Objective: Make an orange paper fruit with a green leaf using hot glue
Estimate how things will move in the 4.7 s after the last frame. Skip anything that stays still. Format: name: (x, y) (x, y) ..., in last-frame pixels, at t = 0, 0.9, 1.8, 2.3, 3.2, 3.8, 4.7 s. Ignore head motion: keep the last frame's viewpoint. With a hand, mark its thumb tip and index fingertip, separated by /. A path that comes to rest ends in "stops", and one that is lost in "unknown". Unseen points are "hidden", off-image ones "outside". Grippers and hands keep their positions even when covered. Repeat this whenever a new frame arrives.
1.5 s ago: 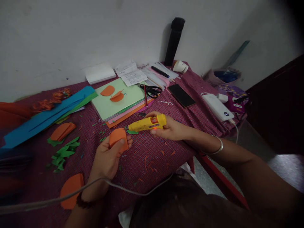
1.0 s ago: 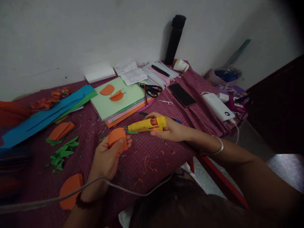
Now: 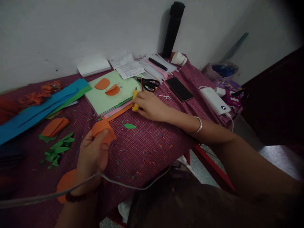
folded orange paper fruit: (104, 132) (110, 133) (112, 134) (112, 135) (112, 134) (111, 136) (93, 169)
green paper leaf: (130, 126) (121, 114) (119, 117) (120, 117) (120, 114) (115, 112) (131, 137)
left hand: (112, 128)/(106, 128) (119, 131)/(112, 126) (122, 132)/(114, 128) (121, 131)/(115, 128) (120, 131)/(114, 129) (122, 130)/(123, 140) (96, 170)/(88, 176)
right hand: (137, 109)/(132, 105) (113, 122)/(122, 115) (118, 121)/(122, 116) (119, 121)/(123, 116) (118, 122)/(121, 117) (115, 136)/(116, 128) (77, 136)/(73, 142)

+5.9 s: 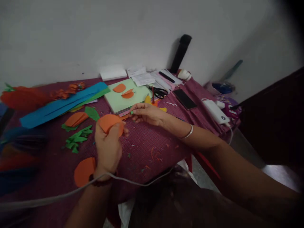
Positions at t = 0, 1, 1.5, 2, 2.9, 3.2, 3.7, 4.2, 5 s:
folded orange paper fruit: (111, 124) (126, 124) (125, 126) (131, 128) (128, 128) (129, 128) (134, 128) (139, 132) (126, 126)
green paper leaf: (92, 113) (115, 114) (116, 114) (124, 116) (121, 115) (120, 116) (124, 115) (130, 117) (116, 115)
small green paper stem: (132, 113) (135, 122) (136, 126) (140, 128) (138, 128) (139, 126) (141, 118) (139, 119) (136, 123)
left hand: (121, 123)/(115, 121) (140, 124)/(133, 127) (138, 130)/(132, 133) (141, 134)/(136, 136) (139, 134)/(134, 137) (141, 130)/(137, 133) (140, 129)/(140, 130) (145, 132)/(145, 134) (140, 126)/(134, 128)
right hand: (129, 114)/(131, 112) (134, 122)/(138, 121) (136, 128)/(137, 126) (136, 122)/(139, 123) (138, 130)/(141, 129) (140, 128)/(142, 127) (138, 120)/(141, 118) (137, 120)/(140, 119) (139, 120)/(138, 119)

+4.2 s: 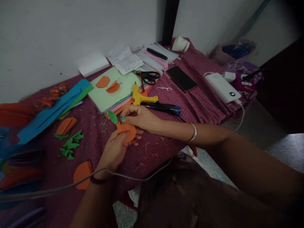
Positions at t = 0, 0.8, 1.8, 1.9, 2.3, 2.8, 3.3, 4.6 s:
yellow hot glue gun: (139, 98) (139, 98) (119, 115) (119, 115) (119, 117) (118, 117) (119, 123) (138, 99)
folded orange paper fruit: (127, 132) (109, 129) (113, 131) (112, 131) (111, 131) (112, 131) (110, 131) (109, 130)
green paper leaf: (113, 118) (94, 120) (101, 119) (101, 119) (99, 119) (101, 119) (101, 118) (95, 121)
small green paper stem: (123, 118) (121, 123) (124, 127) (123, 127) (122, 126) (123, 126) hidden (119, 122)
left hand: (133, 131)/(134, 132) (125, 125)/(120, 128) (125, 129)/(124, 132) (124, 129)/(123, 132) (123, 127)/(122, 132) (124, 128)/(122, 133) (123, 129)/(121, 134) (124, 127)/(122, 131)
right hand: (120, 120)/(123, 119) (124, 119)/(123, 117) (126, 122)/(121, 113) (127, 120)/(124, 115) (126, 125)/(126, 121) (126, 125)/(122, 119) (128, 134)/(112, 120) (123, 124)/(124, 124)

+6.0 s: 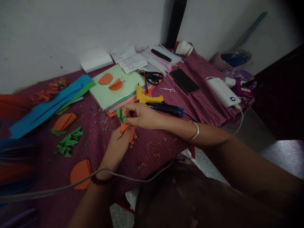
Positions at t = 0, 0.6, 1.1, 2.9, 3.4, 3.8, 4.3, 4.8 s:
folded orange paper fruit: (126, 129) (126, 129) (128, 128) (119, 125) (118, 122) (121, 124) (124, 124) (125, 125)
green paper leaf: (119, 114) (120, 113) (119, 114) (107, 116) (115, 104) (119, 106) (121, 106) (126, 108)
small green paper stem: (124, 119) (124, 120) (121, 120) (111, 125) (120, 110) (122, 111) (125, 113) (127, 114)
left hand: (134, 125)/(135, 134) (135, 127)/(135, 136) (138, 130)/(137, 131) (131, 123)/(121, 115) (122, 123)/(116, 121) (126, 124)/(118, 119) (129, 124)/(123, 122) (129, 125)/(126, 123)
right hand: (125, 120)/(125, 119) (127, 121)/(125, 118) (124, 117)/(124, 113) (123, 123)/(126, 120) (125, 117)/(130, 114) (126, 116)/(127, 111) (128, 115)/(127, 109) (126, 117)/(129, 117)

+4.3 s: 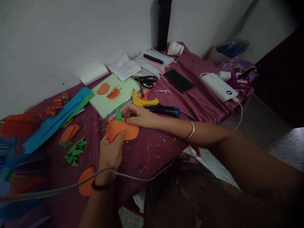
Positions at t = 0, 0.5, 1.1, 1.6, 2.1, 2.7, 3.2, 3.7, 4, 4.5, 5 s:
folded orange paper fruit: (123, 130) (124, 131) (126, 132) (123, 132) (122, 132) (120, 130) (125, 132) (120, 128) (118, 126) (119, 120) (124, 134)
green paper leaf: (118, 114) (123, 115) (125, 116) (121, 115) (120, 113) (118, 114) (125, 116) (107, 117) (107, 115) (108, 107) (117, 120)
small green paper stem: (122, 120) (125, 121) (126, 121) (124, 120) (122, 120) (121, 119) (128, 122) (114, 120) (113, 118) (113, 111) (121, 124)
left hand: (127, 129)/(122, 128) (127, 131)/(125, 129) (131, 132)/(126, 131) (128, 130)/(123, 127) (126, 131)/(121, 126) (125, 131)/(119, 133) (130, 134)/(125, 133) (126, 130)/(119, 125) (119, 127)/(117, 127) (109, 128)/(106, 133) (130, 132)/(125, 129)
right hand: (125, 121)/(123, 116) (124, 123)/(127, 123) (127, 124)/(129, 123) (123, 124)/(123, 122) (121, 124)/(126, 114) (125, 103)/(135, 114) (120, 117)/(128, 115) (121, 124)/(125, 124) (124, 122)/(130, 122) (123, 114)/(127, 113) (121, 127)/(123, 123)

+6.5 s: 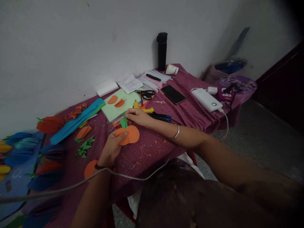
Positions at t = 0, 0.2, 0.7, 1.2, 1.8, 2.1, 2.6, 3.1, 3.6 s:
right hand: (124, 115)/(127, 118) (124, 114)/(127, 118) (128, 106)/(131, 112) (126, 128)/(125, 124) (124, 121)/(125, 122) (124, 119)/(125, 119) stops

